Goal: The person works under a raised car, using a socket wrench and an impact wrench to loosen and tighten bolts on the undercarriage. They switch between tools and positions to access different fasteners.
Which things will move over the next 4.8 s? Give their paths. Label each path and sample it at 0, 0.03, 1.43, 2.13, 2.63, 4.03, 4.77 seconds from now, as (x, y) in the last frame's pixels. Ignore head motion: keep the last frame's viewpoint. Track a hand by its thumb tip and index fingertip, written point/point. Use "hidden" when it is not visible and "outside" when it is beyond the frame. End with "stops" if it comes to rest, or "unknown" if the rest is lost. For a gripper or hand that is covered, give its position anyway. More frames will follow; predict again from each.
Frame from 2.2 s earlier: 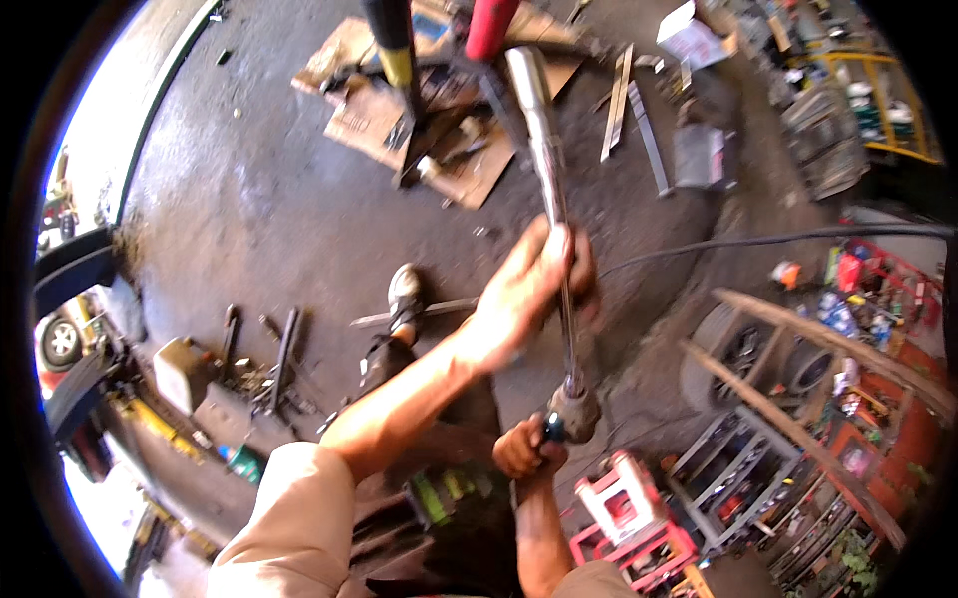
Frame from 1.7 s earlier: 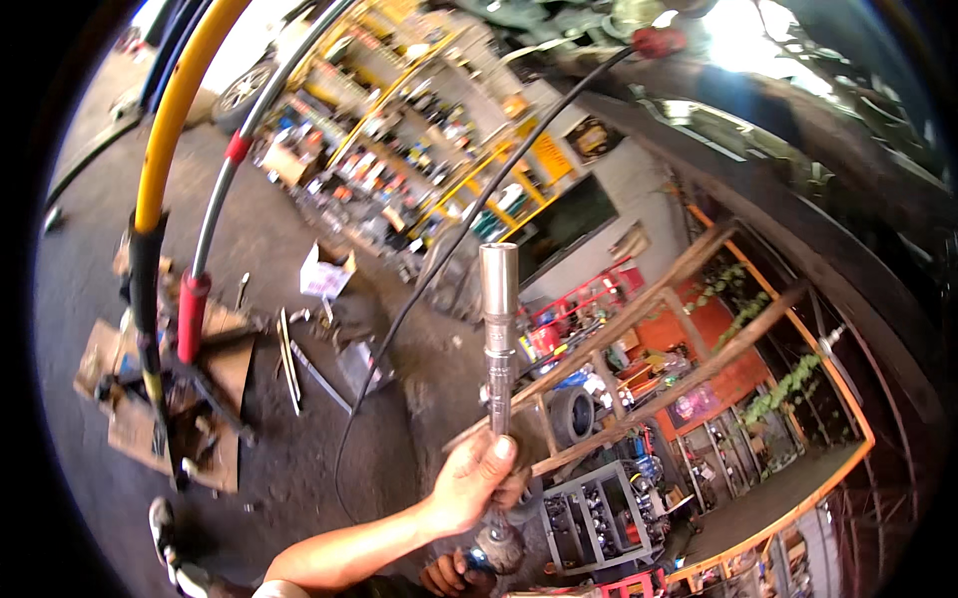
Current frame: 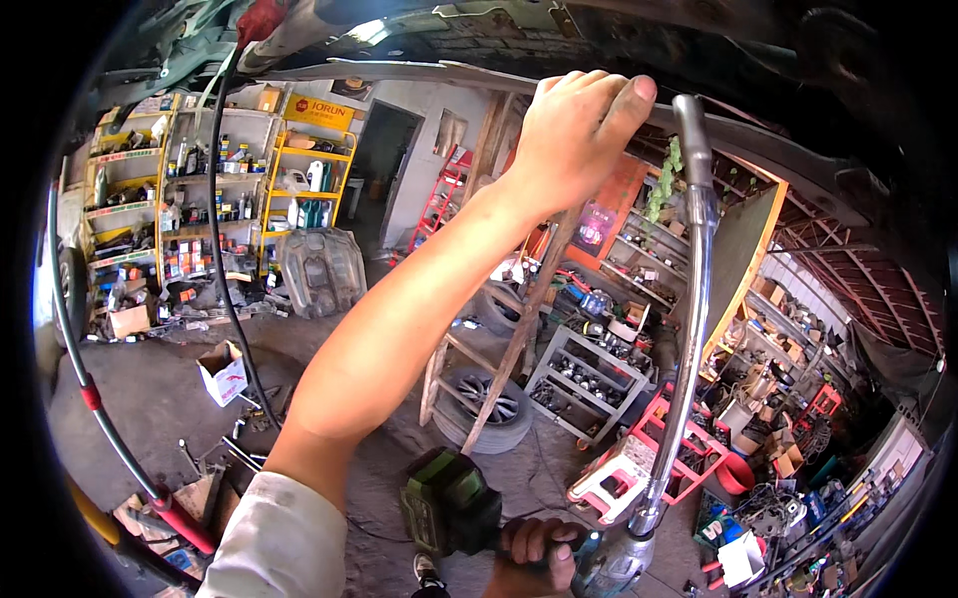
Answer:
teal cordless impact wrench with long socket extension: (611, 558) (610, 559) (570, 498) (568, 478) (554, 458) (532, 428) (544, 437)
left hand: (652, 91)/(622, 108) (657, 89)/(618, 109) (695, 106)/(640, 112) (687, 105)/(641, 117) (686, 104)/(633, 112) (671, 108)/(621, 101) (669, 123)/(620, 108)
right hand: (562, 551)/(554, 536) (563, 552)/(555, 536) (496, 469)/(485, 456) (510, 431)/(500, 439) (496, 424)/(478, 426) (470, 400)/(461, 409) (478, 402)/(468, 407)

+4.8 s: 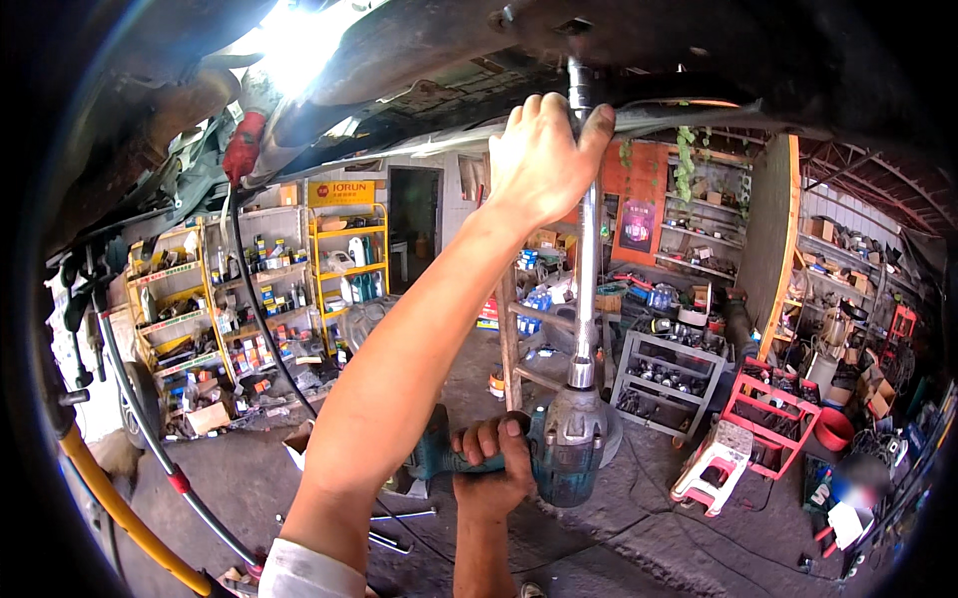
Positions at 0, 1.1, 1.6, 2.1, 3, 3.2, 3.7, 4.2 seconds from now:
teal cordless impact wrench with long socket extension: (569, 446) (583, 468) hidden hidden hidden hidden hidden hidden
right hand: (512, 425)/(505, 431) (534, 421)/(503, 424) unknown

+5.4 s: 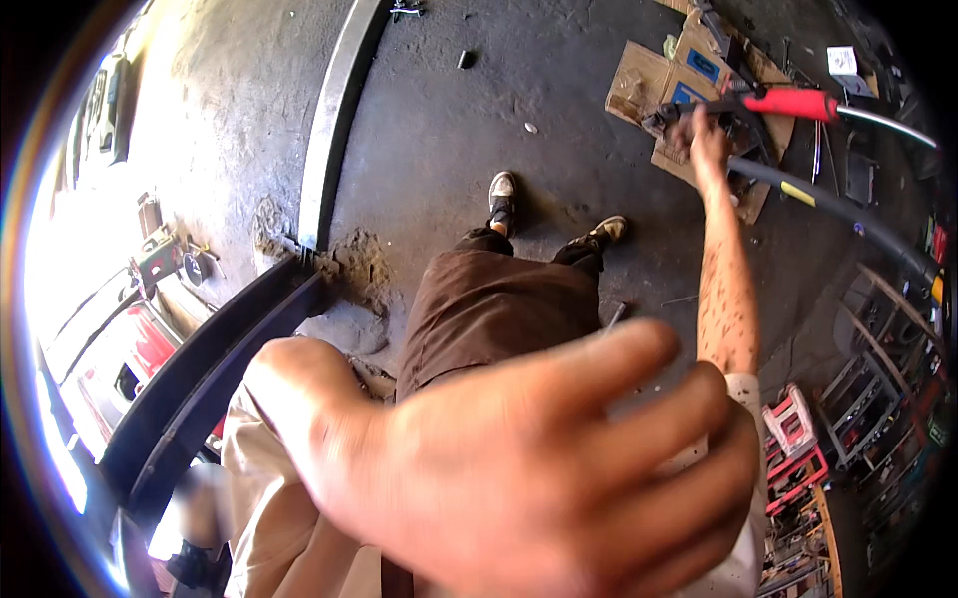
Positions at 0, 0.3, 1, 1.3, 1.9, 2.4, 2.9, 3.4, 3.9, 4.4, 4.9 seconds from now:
left hand: (648, 493)/(690, 442) (534, 453)/(637, 412) (407, 270)/(404, 266) (431, 374)/(440, 380) (526, 364)/(546, 361) (531, 367)/(546, 356) (466, 369)/(473, 368) (275, 396)/(292, 386) (242, 375)/(278, 381) (250, 366)/(275, 369) (245, 335)/(271, 336)
right hand: (697, 104)/(680, 129) (651, 226)/(656, 246) (576, 161)/(584, 174) (594, 182)/(605, 192) (479, 139)/(495, 147) (410, 219)/(428, 214) (329, 293)/(341, 282) (275, 373)/(291, 375) (268, 357)/(282, 365) (261, 336)/(273, 347) (245, 287)/(253, 303)

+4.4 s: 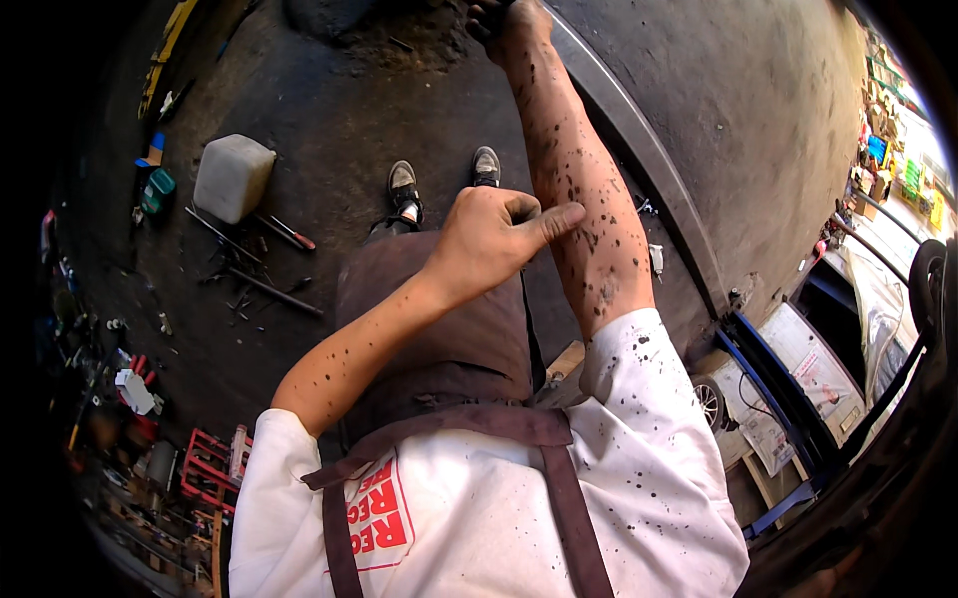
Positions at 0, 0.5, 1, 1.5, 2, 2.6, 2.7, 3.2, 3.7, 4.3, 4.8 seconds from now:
left hand: (576, 215)/(522, 248) (608, 188)/(558, 221) (473, 181)/(461, 170) (484, 147)/(467, 154) (770, 148)/(764, 145) (791, 105)/(789, 98) (804, 117)/(803, 109) (834, 186)/(831, 183) (843, 214)/(839, 209) (845, 220)/(843, 214) (840, 248)/(838, 241)
right hand: outside (613, 43)/(582, 28) (635, 204)/(620, 213) (711, 258)/(696, 257) (769, 257)/(759, 256) (788, 288)/(789, 279) (780, 296)/(783, 287) (775, 295)/(776, 287) (793, 254)/(789, 249) (814, 255)/(810, 249) (823, 275)/(820, 271)

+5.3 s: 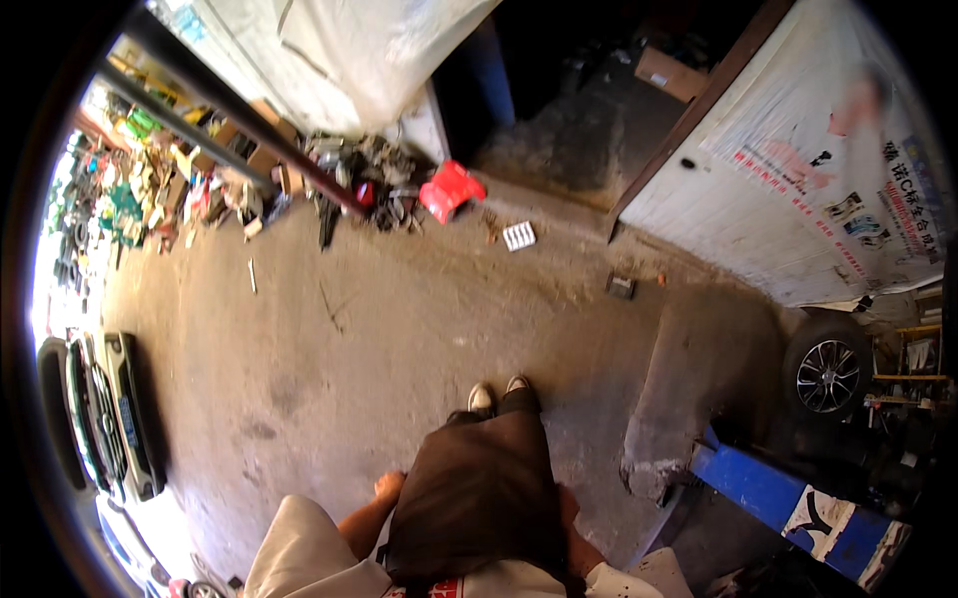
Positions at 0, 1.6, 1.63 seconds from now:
left hand: (408, 478)/(402, 480) (582, 47)/(575, 48) (589, 42)/(581, 43)
right hand: (553, 490)/(555, 493) (606, 137)/(606, 149) (610, 131)/(609, 141)

